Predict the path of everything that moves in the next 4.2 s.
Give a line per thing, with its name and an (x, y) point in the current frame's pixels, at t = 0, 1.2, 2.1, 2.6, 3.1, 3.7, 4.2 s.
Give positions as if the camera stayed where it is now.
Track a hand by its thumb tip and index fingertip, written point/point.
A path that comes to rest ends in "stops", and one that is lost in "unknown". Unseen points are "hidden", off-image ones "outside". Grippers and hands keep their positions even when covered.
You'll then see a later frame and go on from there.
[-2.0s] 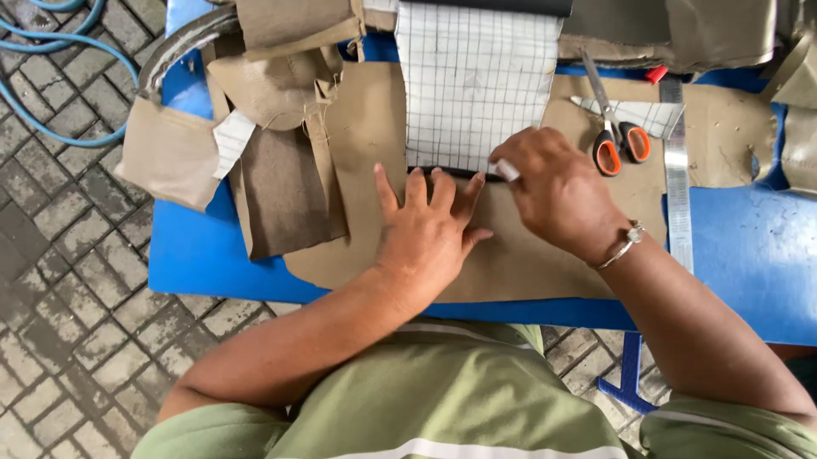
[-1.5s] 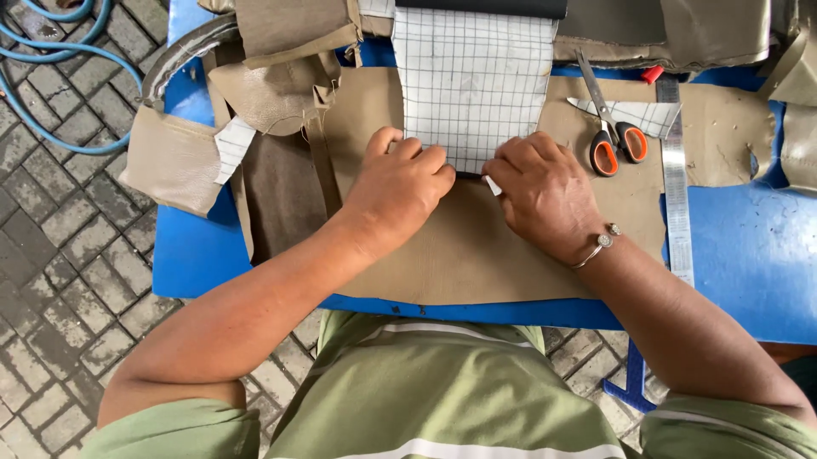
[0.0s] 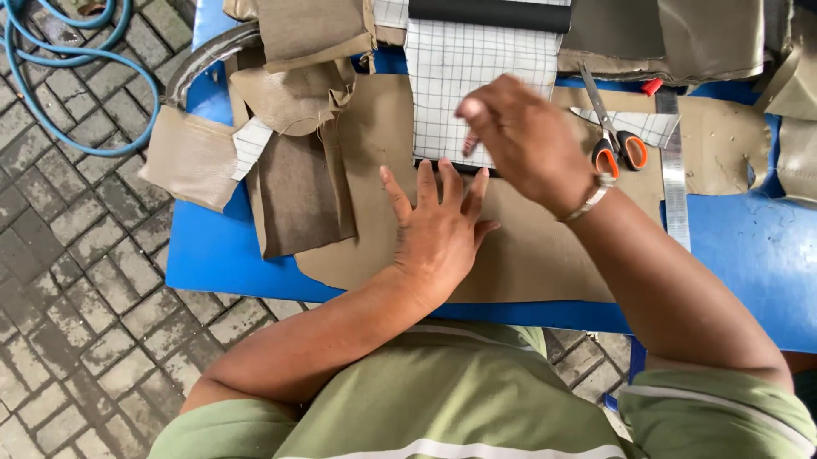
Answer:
small white glue tube: (471, 111) (527, 140) (506, 176) (515, 152) (512, 148) (514, 83) (474, 117)
left hand: (495, 221)/(483, 171) (495, 228)/(481, 176) (447, 178)/(457, 170) (453, 159)/(458, 156) (459, 159)/(469, 162) (501, 211)/(484, 158) (497, 214)/(475, 169)
right hand: (464, 106)/(464, 130) (504, 146)/(513, 138) (508, 173)/(506, 166) (501, 165)/(504, 151) (501, 162)/(507, 152) (491, 81)/(487, 83) (454, 114)/(450, 120)

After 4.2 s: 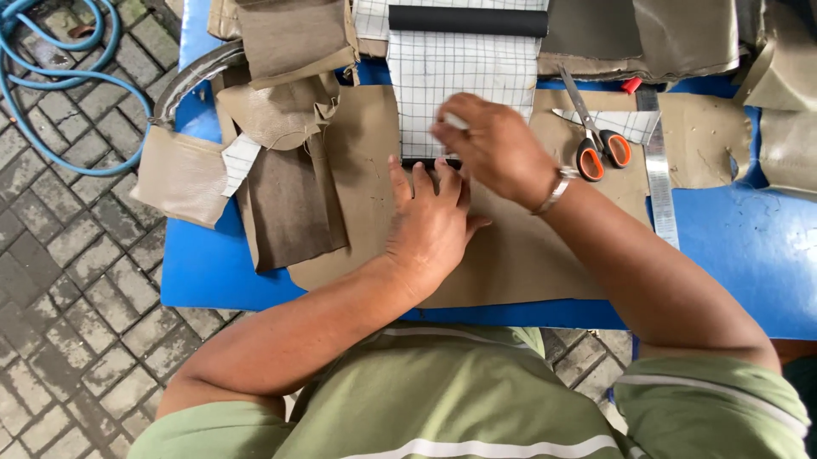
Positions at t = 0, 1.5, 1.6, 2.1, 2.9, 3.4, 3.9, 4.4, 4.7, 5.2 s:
small white glue tube: (454, 124) (545, 86) stops
left hand: (484, 217)/(460, 174) (447, 166)/(442, 175) (447, 165)/(440, 175) (441, 173)/(439, 175) (442, 170)/(441, 173) (437, 166)/(435, 171) (438, 156)/(437, 162) (433, 155)/(430, 161) (432, 149)/(429, 157) (430, 148)/(429, 152)
right hand: (435, 122)/(433, 128) (481, 175)/(483, 168) (480, 175)/(483, 165) (478, 179)/(480, 171) (482, 168)/(483, 169) (485, 165)/(488, 171) (485, 163)/(486, 162) (484, 160)/(489, 159) (484, 153)/(485, 152) (485, 158)/(489, 146)

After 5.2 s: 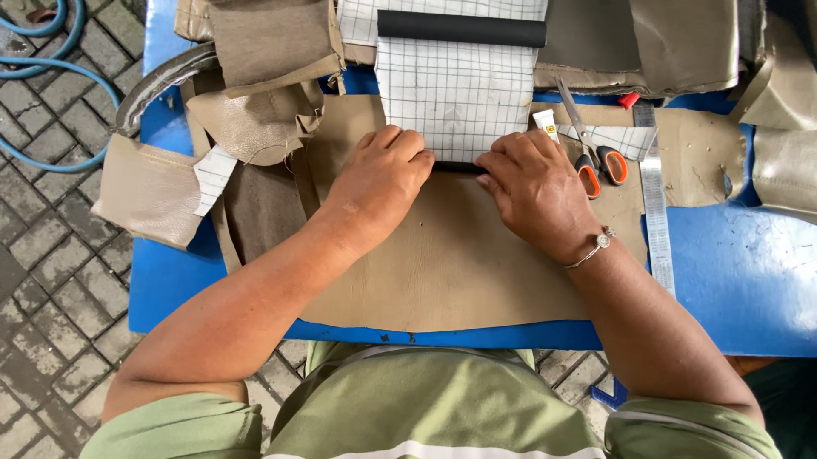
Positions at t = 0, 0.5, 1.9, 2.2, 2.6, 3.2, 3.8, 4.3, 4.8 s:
left hand: (421, 165)/(420, 169) (415, 158)/(416, 171) (419, 151)/(417, 153) (419, 153)/(416, 156) (414, 149)/(412, 158) (423, 143)/(413, 146) (416, 142)/(416, 147) stops
right hand: (479, 176)/(483, 163) (486, 169)/(482, 163) (477, 163)/(480, 149) (479, 159)/(483, 152) (480, 162)/(485, 154) (477, 156)/(481, 145) (484, 156)/(486, 149) (486, 154)/(488, 148) (487, 155)/(493, 143)

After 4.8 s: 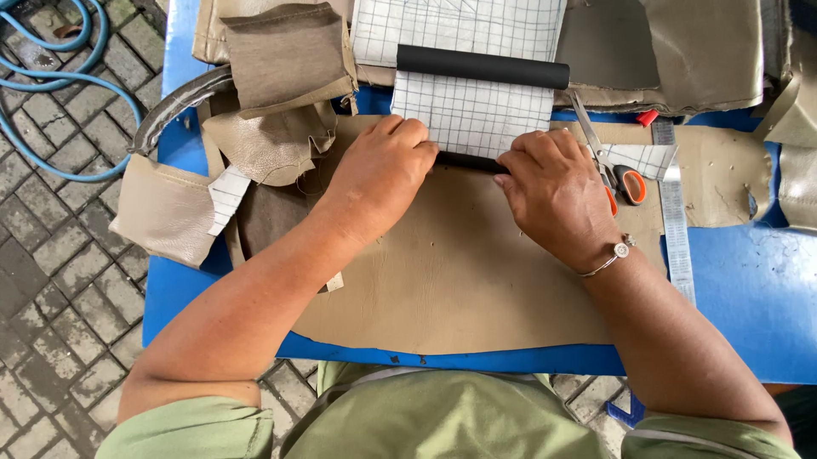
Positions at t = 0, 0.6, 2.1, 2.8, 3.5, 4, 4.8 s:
black leather sheet with white grid backing: (476, 110) (474, 110) (474, 123) (466, 128) (467, 139) (462, 155) (462, 150)
left hand: (425, 159)/(426, 163) (429, 155)/(427, 150) (427, 147)/(420, 145) (416, 178)/(414, 177) (426, 170)/(418, 170) (420, 187)/(418, 171) (426, 175)/(417, 163)
right hand: (499, 175)/(505, 163) (502, 166)/(505, 151) (505, 160)/(510, 146) (508, 187)/(501, 171) (504, 169)/(500, 166) (493, 189)/(493, 173) (496, 177)/(498, 166)

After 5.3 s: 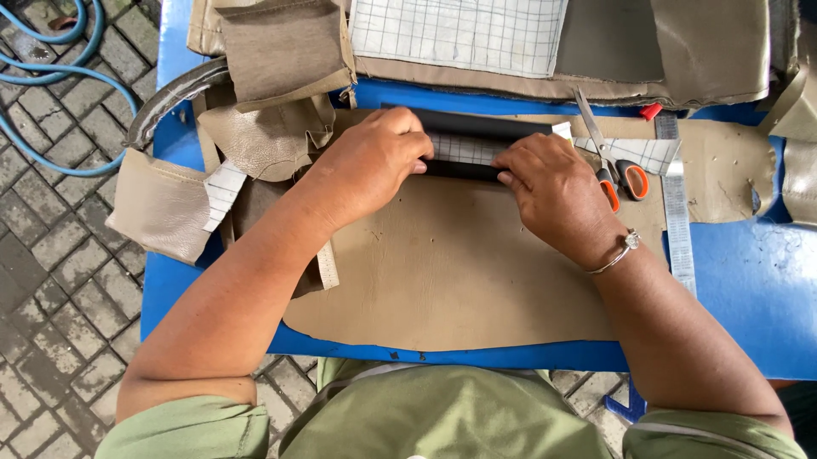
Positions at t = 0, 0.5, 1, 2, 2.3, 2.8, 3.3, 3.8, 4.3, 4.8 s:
black leather sheet with white grid backing: (465, 145) (467, 137) (465, 145) (462, 137) (460, 152) (463, 145) (463, 139) (462, 148) (461, 144) (466, 166)
left hand: (425, 168)/(419, 163) (427, 154)/(423, 156) (428, 174)/(420, 158) (421, 166)/(419, 149) (422, 173)/(422, 164) (422, 163)/(423, 149) (423, 163)/(416, 148) (423, 158)/(415, 146) (418, 143)/(409, 139) (428, 157)/(436, 148)
right hand: (497, 173)/(497, 166) (499, 165)/(500, 157) (487, 179)/(493, 158) (492, 172)/(500, 153) (497, 172)/(501, 158) (504, 159)/(502, 141) (510, 157)/(504, 137) (512, 159)/(510, 146) (505, 162)/(506, 136) (490, 195)/(494, 147)

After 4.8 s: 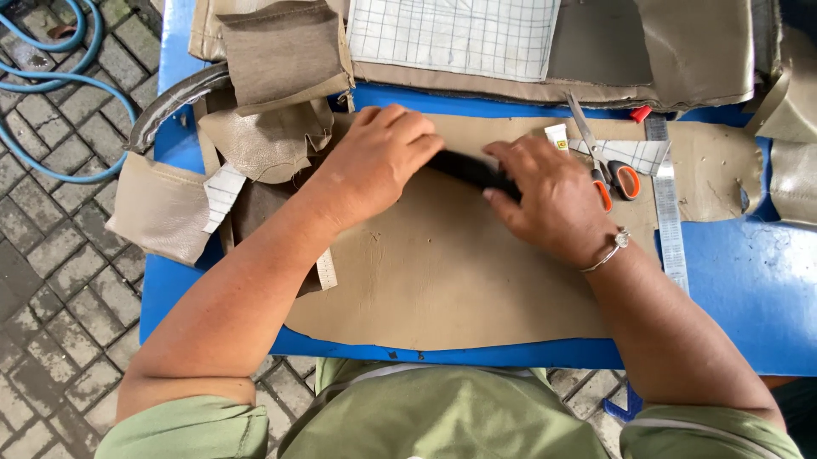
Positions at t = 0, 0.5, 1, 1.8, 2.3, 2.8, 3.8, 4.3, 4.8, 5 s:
black leather sheet with white grid backing: (462, 167) (471, 168) (459, 179) (460, 86) (458, 98) (464, 101) (457, 105) stops
left hand: (425, 157)/(433, 150) (457, 188)/(442, 164) (445, 206)/(447, 178) (430, 171)/(430, 163) (434, 193)/(435, 176) (431, 188)/(431, 184) (464, 254)/(460, 197) (463, 257)/(457, 194) (460, 259)/(451, 201) (461, 259)/(450, 204)
right hand: (486, 195)/(489, 148) (481, 193)/(486, 169) (486, 186)/(487, 160) (503, 176)/(501, 164) (488, 186)/(481, 173) (490, 195)/(484, 189) (498, 195)/(487, 192) (487, 196)/(483, 190) (479, 202)/(478, 198) (477, 206)/(479, 200)

